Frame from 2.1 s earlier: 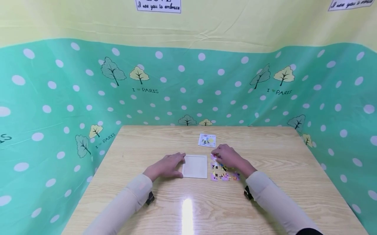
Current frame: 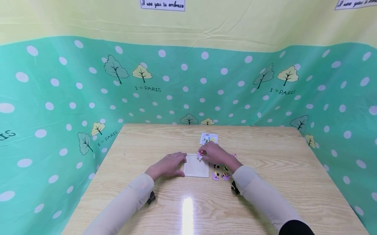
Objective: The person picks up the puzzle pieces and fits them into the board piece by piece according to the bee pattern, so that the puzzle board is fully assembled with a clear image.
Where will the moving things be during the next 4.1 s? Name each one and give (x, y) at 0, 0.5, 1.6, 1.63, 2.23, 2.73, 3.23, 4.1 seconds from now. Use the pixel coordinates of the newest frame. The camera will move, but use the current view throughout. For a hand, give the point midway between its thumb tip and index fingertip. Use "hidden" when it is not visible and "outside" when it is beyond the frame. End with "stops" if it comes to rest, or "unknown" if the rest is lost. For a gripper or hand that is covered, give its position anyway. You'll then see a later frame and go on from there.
pink corner puzzle piece with lollipop: (200, 157) (193, 159) (189, 159) stops
right hand: (198, 156) (191, 157) (189, 160) (189, 160) (191, 157) (201, 154) (210, 153) (222, 157)

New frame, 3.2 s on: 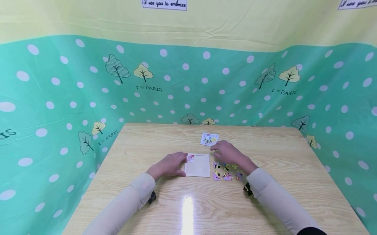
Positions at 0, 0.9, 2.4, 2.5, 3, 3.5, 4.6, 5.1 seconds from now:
pink and blue edge puzzle piece: hidden (224, 158) (223, 157) (223, 156) (218, 155) (210, 155) (198, 158) (197, 158)
right hand: (211, 153) (223, 157) (223, 158) (223, 157) (217, 157) (208, 157) (196, 159) (195, 159)

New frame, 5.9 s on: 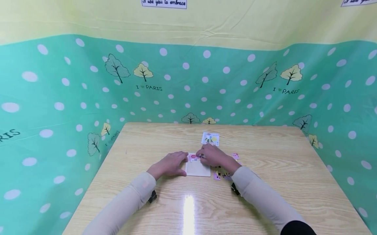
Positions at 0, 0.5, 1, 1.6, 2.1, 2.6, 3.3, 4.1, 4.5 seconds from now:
pink corner puzzle piece: (236, 156) hidden hidden hidden (236, 157) (236, 157) (235, 156) (230, 154) (223, 154)
right hand: (196, 159) (205, 156) (216, 156) (227, 155) (233, 156) (234, 157) (233, 157) (229, 155) (222, 155)

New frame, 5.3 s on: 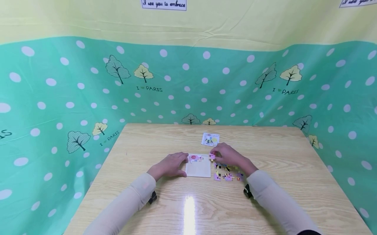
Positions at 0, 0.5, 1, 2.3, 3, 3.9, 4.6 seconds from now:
edge puzzle piece with bee tail: (218, 166) (218, 166) (218, 166) (218, 166) (218, 166) (217, 166) (210, 164)
right hand: (211, 158) (204, 159) (203, 159) (209, 158) (215, 163) (216, 167) (208, 164)

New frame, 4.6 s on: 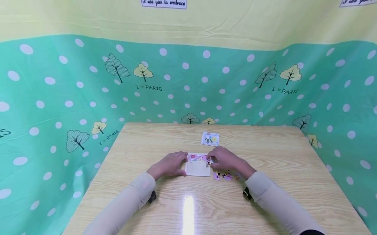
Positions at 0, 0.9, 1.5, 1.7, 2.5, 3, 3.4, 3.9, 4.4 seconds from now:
edge puzzle piece with bee tail: (209, 163) (195, 164) (190, 164) stops
right hand: (207, 163) (194, 163) (189, 165) (189, 165) (190, 165) (196, 162) (203, 162) (216, 163) (224, 165)

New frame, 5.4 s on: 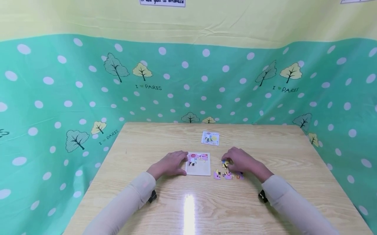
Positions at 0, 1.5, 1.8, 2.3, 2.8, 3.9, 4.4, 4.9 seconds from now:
puzzle piece with striped bee body: (226, 165) (201, 164) (198, 165) stops
right hand: (225, 165) (200, 163) (197, 164) (197, 164) (196, 165) (213, 159) (227, 161) (236, 163)

